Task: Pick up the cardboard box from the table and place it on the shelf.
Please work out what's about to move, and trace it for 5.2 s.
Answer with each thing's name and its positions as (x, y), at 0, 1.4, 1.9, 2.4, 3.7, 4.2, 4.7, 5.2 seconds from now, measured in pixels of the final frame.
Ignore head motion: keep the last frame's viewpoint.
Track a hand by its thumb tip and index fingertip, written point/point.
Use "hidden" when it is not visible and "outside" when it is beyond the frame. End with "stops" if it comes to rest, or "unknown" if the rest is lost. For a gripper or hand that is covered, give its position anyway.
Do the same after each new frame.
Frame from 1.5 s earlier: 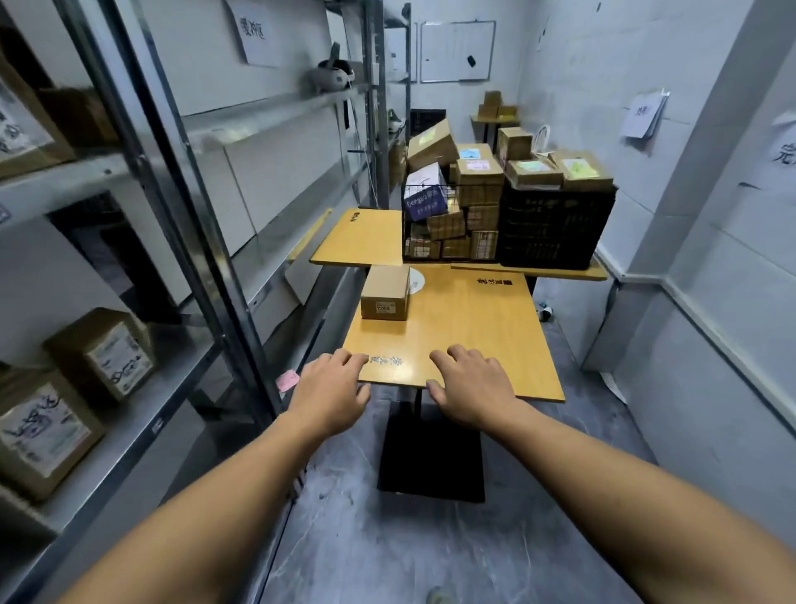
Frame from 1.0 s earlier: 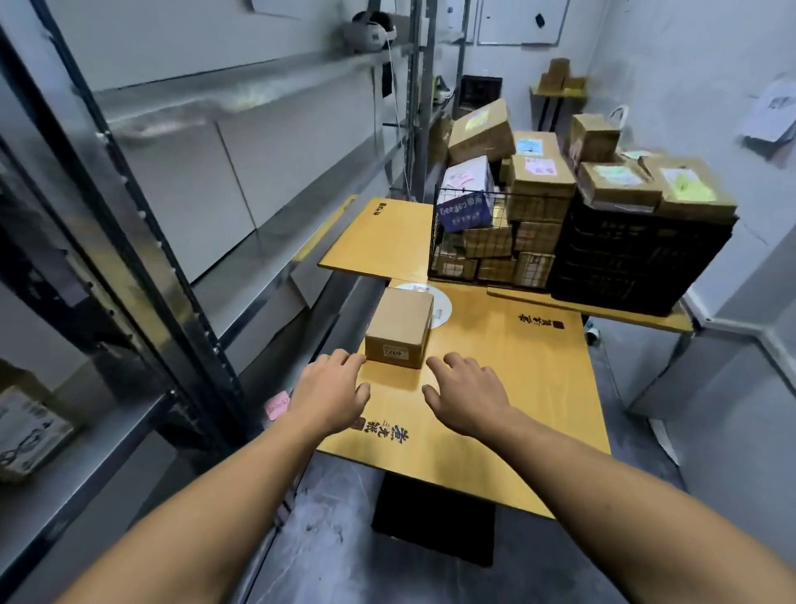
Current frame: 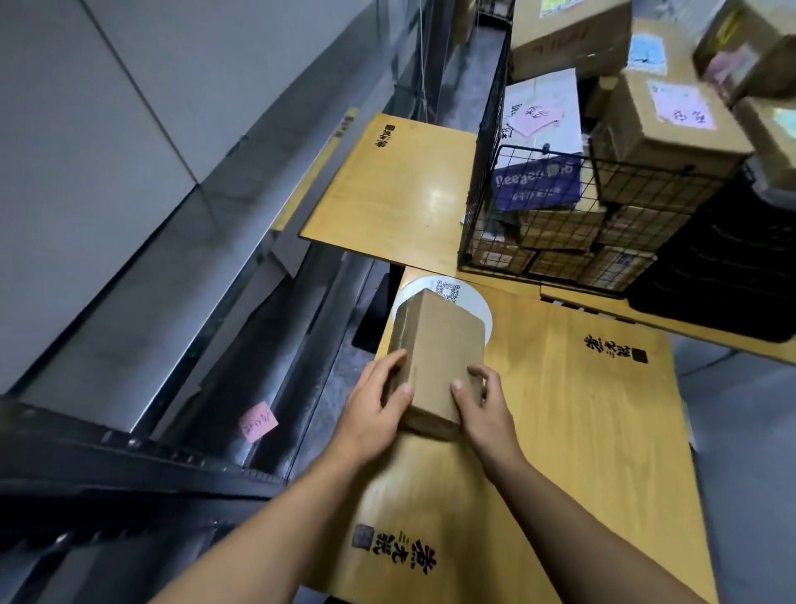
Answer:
cardboard box with blue-topped white label: (437, 361) outside hidden hidden hidden hidden hidden hidden
left hand: (408, 386)/(406, 353) outside unknown
right hand: (454, 381)/(463, 365) outside unknown

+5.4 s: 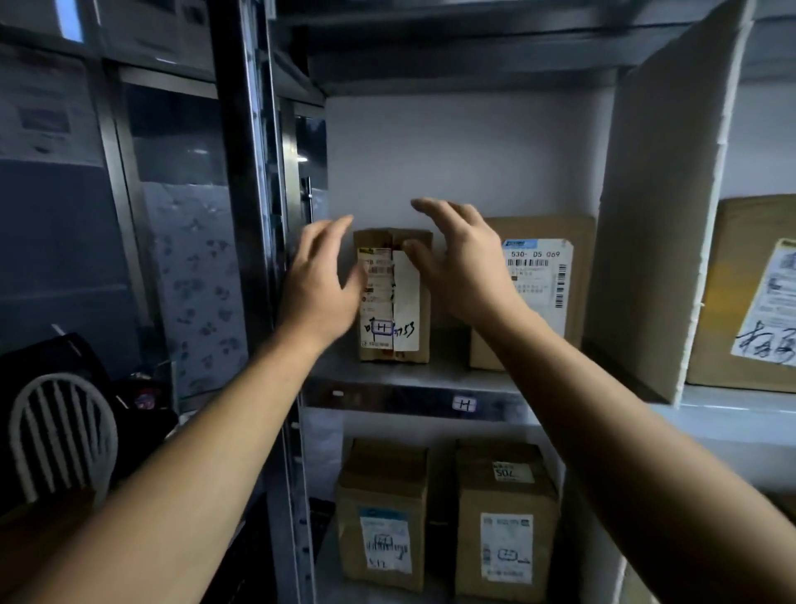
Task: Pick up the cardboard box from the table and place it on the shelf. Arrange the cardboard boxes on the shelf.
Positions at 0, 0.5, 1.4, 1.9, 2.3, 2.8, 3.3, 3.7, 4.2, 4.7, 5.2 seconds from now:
small cardboard box with torn label marked 3753: (393, 296) (393, 295) (372, 294) stops
left hand: (363, 258)/(346, 212) (369, 252)/(356, 212) (451, 228)/(446, 183) (500, 234)/(492, 198) (516, 243)/(509, 205) (515, 242)/(504, 197) (630, 254)/(628, 211) outside outside (794, 230)/(783, 176) (775, 236)/(770, 189)
right hand: (410, 241)/(416, 196) (408, 251)/(413, 222) (523, 226)/(536, 189) (559, 244)/(573, 203) (576, 241)/(587, 206) (580, 247)/(595, 204) (749, 274)/(762, 227) outside outside outside outside

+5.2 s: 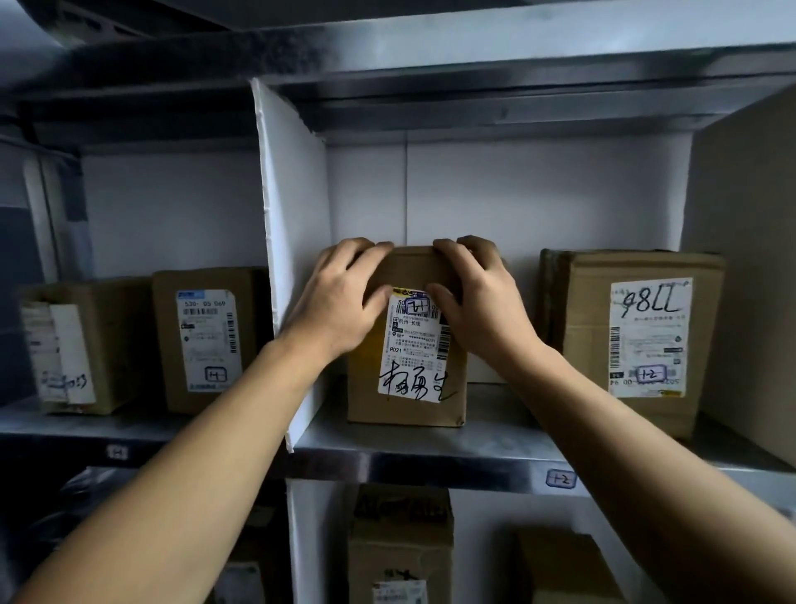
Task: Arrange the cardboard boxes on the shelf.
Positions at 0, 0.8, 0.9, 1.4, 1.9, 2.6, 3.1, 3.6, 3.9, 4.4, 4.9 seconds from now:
yellowish cardboard box with signed label: (408, 339) (391, 332) (391, 332) (391, 332) (391, 332) (391, 332) (391, 332) (391, 332) (391, 332) (391, 332) hidden
cardboard box marked 9877: (637, 339) (637, 339) (637, 339) (616, 343) (629, 343) stops
left hand: (386, 285)/(383, 242) (530, 249)/(522, 205) (570, 265)/(560, 217) (605, 290)/(599, 241) (618, 294)/(606, 241) outside/(780, 333) outside outside outside outside outside
right hand: (434, 287)/(438, 241) (610, 249)/(620, 208) (647, 259)/(657, 217) (673, 297)/(685, 248) (689, 298)/(702, 243) outside outside outside outside outside outside

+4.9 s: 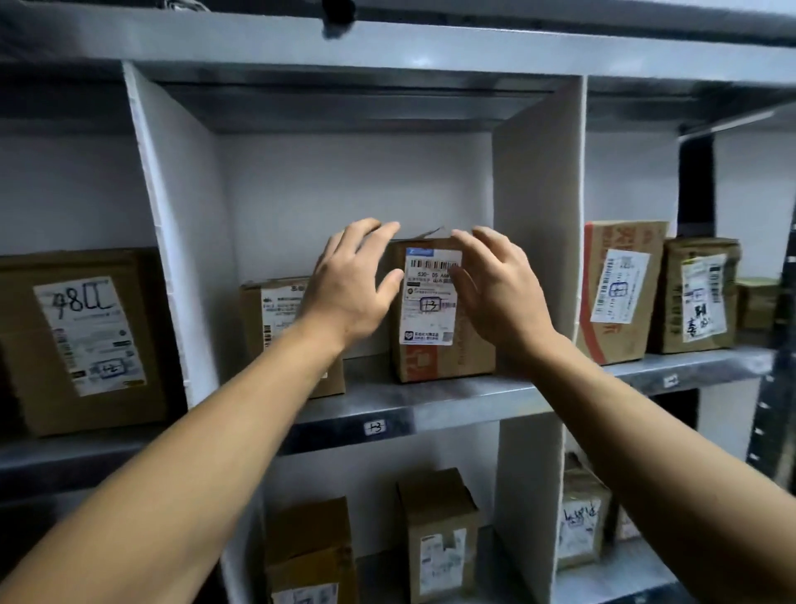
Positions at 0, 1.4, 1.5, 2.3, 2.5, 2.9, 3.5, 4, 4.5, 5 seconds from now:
cardboard box with red stripe: (619, 290) (619, 290) (619, 290) (619, 290) (619, 290) (619, 290) (639, 293) (653, 283) stops
worn cardboard box with handwritten label: (696, 294) (696, 294) (696, 294) (696, 294) (696, 294) (696, 294) (696, 294) (696, 294) (705, 297) (713, 295)
left hand: (396, 270)/(389, 222) (438, 272)/(419, 226) (439, 274)/(420, 229) (557, 321)/(546, 274) (610, 296)/(597, 247) (676, 236)/(672, 185) (634, 249)/(615, 215) (736, 244)/(726, 205) (708, 260)/(695, 231) (712, 261)/(698, 233)
right hand: (456, 271)/(460, 234) (484, 271)/(488, 233) (494, 275)/(497, 239) (647, 331)/(647, 289) (676, 312)/(680, 269) (687, 250)/(688, 210) (647, 250)/(642, 213) (727, 244)/(722, 215) (730, 258)/(720, 237) (733, 259)/(723, 235)

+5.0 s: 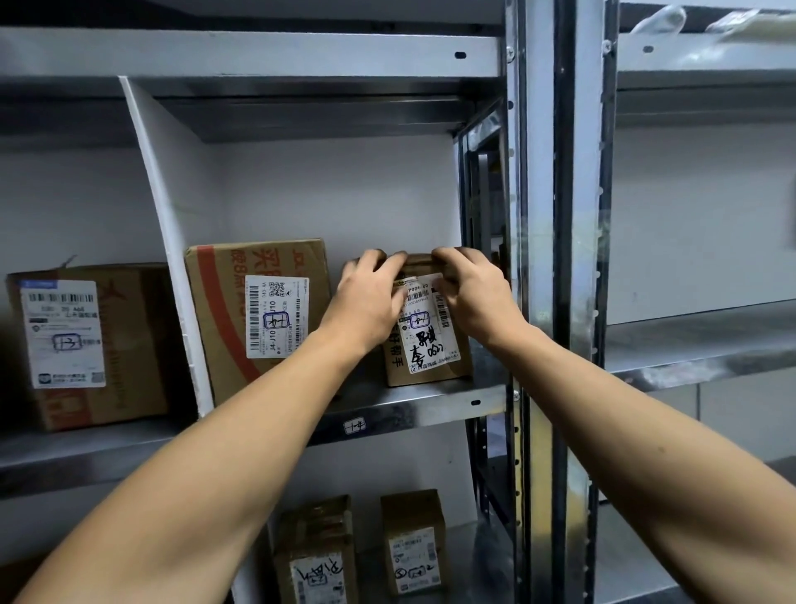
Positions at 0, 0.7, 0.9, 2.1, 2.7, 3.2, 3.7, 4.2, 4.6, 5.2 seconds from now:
left hand: (406, 284)/(400, 251) (254, 375)/(250, 315) (18, 506)/(30, 430) unknown
right hand: (439, 281)/(437, 252) (325, 365)/(339, 319) (153, 484)/(180, 424) outside outside outside outside outside outside outside

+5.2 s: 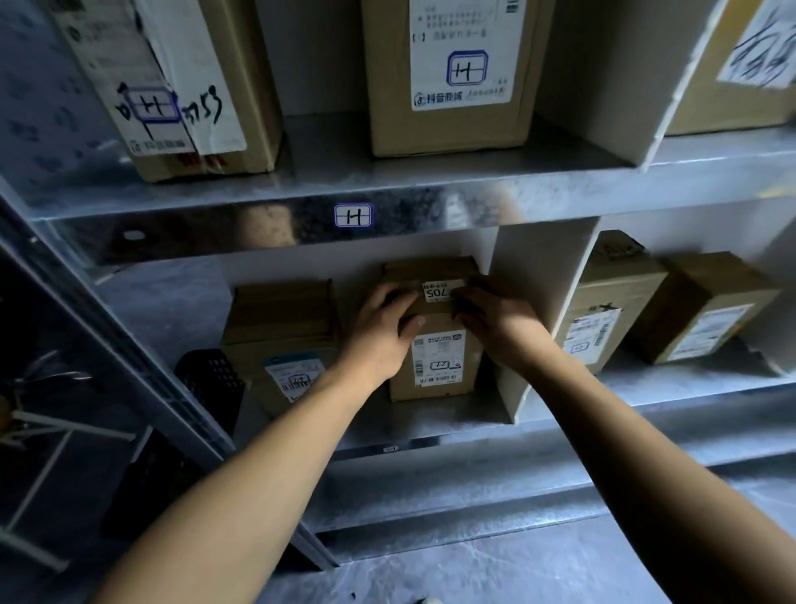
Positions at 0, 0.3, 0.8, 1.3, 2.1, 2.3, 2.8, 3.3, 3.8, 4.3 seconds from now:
tall cardboard box with black lettered tape: (604, 305) (604, 305) (604, 305) (604, 305) (582, 307) (580, 312) (592, 313) (563, 310) stops
small brown cardboard box: (703, 308) (703, 308) (703, 308) (703, 308) (703, 308) (703, 308) (703, 308) (696, 312) (680, 311) (686, 317)
left hand: (419, 314)/(414, 285) (413, 316)/(407, 280) (541, 366)/(545, 322) (641, 330)/(637, 285) (599, 287)/(582, 255) (597, 293)/(580, 260) (635, 277)/(614, 245) (755, 287)/(742, 251) (729, 299)/(714, 273) (746, 305)/(727, 279)
right hand: (459, 318)/(456, 294) (460, 327)/(459, 294) (592, 357)/(595, 331) (681, 313)/(689, 284) (642, 285)/(636, 258) (641, 289)/(634, 262) (675, 291)/(670, 257) (767, 292)/(762, 263) (766, 293)/(749, 276) (772, 298)/(754, 280)

